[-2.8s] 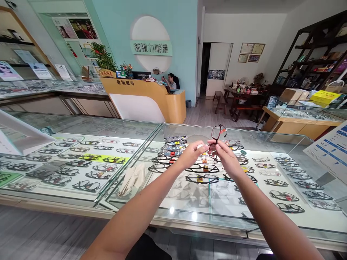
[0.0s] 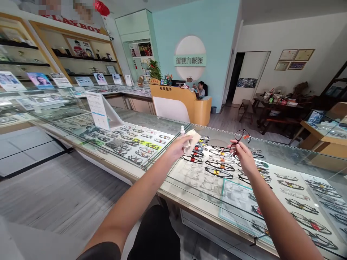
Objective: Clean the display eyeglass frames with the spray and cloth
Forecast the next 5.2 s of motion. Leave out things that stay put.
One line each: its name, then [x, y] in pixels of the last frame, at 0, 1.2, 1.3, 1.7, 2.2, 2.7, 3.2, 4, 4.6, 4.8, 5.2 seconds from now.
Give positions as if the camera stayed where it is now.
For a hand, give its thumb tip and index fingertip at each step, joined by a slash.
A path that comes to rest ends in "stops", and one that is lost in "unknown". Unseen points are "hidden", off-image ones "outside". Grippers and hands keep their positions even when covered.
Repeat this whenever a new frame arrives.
dark red eyeglasses with orange tag: [239, 142] [232, 143] [231, 143] [229, 144] stops
beige cleaning cloth: [191, 141] [223, 141] stops
left hand: [190, 136]/[189, 137] [225, 133]/[229, 140] [226, 134]/[230, 140] [224, 132]/[226, 138] [228, 138]/[225, 141] [229, 143]/[229, 145] [230, 140]/[228, 144] [231, 144]/[227, 143] [231, 146]/[228, 145] [232, 144]/[228, 144] [228, 136]/[228, 144]
right hand: [238, 143]/[232, 141] [230, 146]/[225, 148] [230, 146]/[224, 148] [228, 147]/[223, 150] [229, 147]/[223, 150] [229, 148]/[223, 152] [229, 148]/[223, 151] [228, 148]/[222, 152] stops

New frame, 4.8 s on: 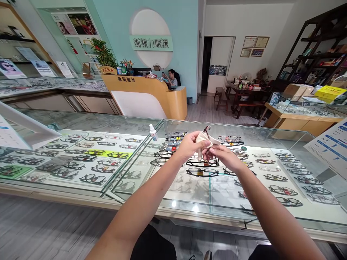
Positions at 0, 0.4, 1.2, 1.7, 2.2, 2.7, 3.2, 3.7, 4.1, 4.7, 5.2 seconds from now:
dark red eyeglasses with orange tag: [208, 142] [207, 143] [208, 142] [219, 136] [216, 137] [220, 134] stops
beige cleaning cloth: [203, 142] [202, 142] [203, 141] [206, 148] [208, 150] stops
left hand: [213, 143]/[208, 142] [207, 133]/[207, 142] [208, 134]/[206, 141] [208, 134]/[209, 142] [218, 145]/[213, 151] [221, 150]/[217, 150] [221, 146]/[215, 148] [217, 143]/[216, 148] [218, 144]/[214, 152] [220, 145]/[217, 146] [219, 145]/[217, 147]
right hand: [209, 149]/[203, 155] [208, 149]/[203, 155] [209, 147]/[203, 156] [222, 136]/[212, 138] [216, 139]/[207, 140] [221, 135]/[211, 134] [217, 138]/[205, 138] [216, 140]/[205, 140] [218, 139]/[207, 138] [217, 139]/[206, 141] [220, 136]/[210, 138]

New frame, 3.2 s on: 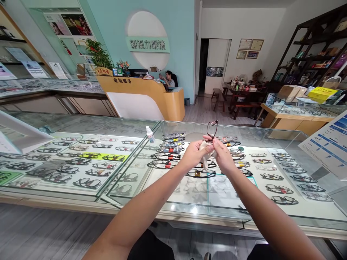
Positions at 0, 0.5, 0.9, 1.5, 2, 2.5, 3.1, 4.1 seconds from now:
left hand: [216, 147]/[212, 149] [213, 144]/[212, 149] [214, 144]/[210, 153] [216, 146]/[213, 147] [215, 145]/[213, 148] [211, 139]/[210, 143] [209, 139]/[211, 144] [214, 145]/[211, 148]
right hand: [213, 139]/[202, 139] [212, 141]/[202, 141] [214, 140]/[203, 139] [213, 140]/[202, 142] [216, 137]/[207, 139] [217, 149]/[221, 139] [219, 146]/[216, 146] [211, 141]/[209, 141]

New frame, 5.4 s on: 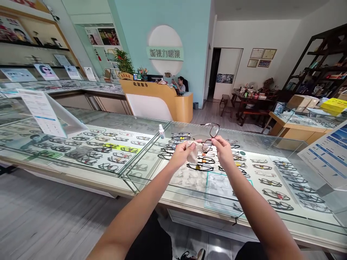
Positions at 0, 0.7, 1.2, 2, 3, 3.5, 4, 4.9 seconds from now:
dark red eyeglasses with orange tag: [211, 138] [220, 140] [216, 140] [212, 141] [200, 146] [202, 144] [202, 144] [207, 139]
beige cleaning cloth: [192, 152] [145, 163] stops
left hand: [197, 144]/[200, 145] [175, 144]/[176, 142] [213, 144]/[213, 145] [208, 142]/[208, 144] [205, 147]/[206, 147] [206, 143]/[205, 146] [205, 149]/[205, 146] [214, 155]/[205, 130]
right hand: [212, 140]/[213, 142] [222, 137]/[222, 140] [219, 137]/[218, 140] [213, 139]/[213, 143] [203, 149]/[204, 150] [205, 147]/[205, 149] [204, 147]/[205, 148] [208, 142]/[209, 145]

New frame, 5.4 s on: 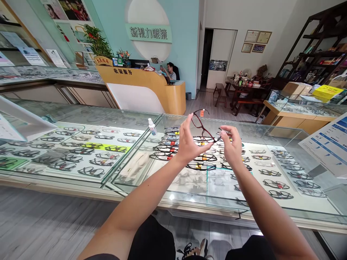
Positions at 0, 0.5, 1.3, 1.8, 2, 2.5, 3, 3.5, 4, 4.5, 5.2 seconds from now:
dark red eyeglasses with orange tag: [203, 131] [200, 126] [208, 136] [210, 134] [215, 128] [235, 61] [224, 72] [217, 72] [223, 69] [222, 70] [222, 65]
left hand: [215, 144]/[192, 115] [213, 141]/[186, 113] [220, 151]/[205, 122] [214, 142]/[206, 124] [214, 136]/[204, 121] [221, 81]/[200, 63] [217, 86]/[197, 72] [215, 84]/[194, 69] [215, 86]/[195, 67] [214, 85]/[194, 66] [214, 82]/[197, 60]
right hand: [222, 132]/[219, 128] [218, 133]/[215, 126] [211, 137]/[211, 138] [219, 136]/[219, 140] [222, 130]/[221, 131] [241, 86]/[250, 67] [234, 89]/[242, 75] [229, 91]/[235, 78] [230, 92]/[240, 75] [230, 91]/[240, 73] [229, 88]/[237, 71]

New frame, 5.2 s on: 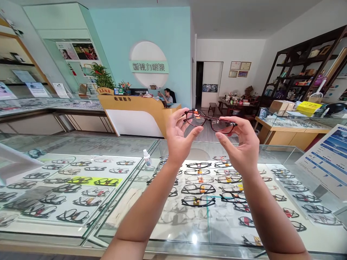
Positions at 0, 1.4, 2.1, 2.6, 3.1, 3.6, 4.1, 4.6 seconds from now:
dark red eyeglasses with orange tag: [209, 121] [211, 134] [210, 127] [207, 139] [205, 157] [203, 163] stops
left hand: [204, 128]/[189, 110] [210, 140]/[204, 117] [211, 132]/[210, 135] [205, 141]/[203, 143] [203, 157]/[202, 158] [184, 171]/[182, 170] [159, 197]/[161, 194] [171, 186]/[165, 185]
right hand: [218, 133]/[223, 119] [215, 136]/[215, 138] [212, 135]/[208, 133] [226, 129]/[224, 132] [238, 127]/[235, 134] [234, 142]/[233, 151] [237, 208]/[237, 213] [235, 189]/[239, 199]

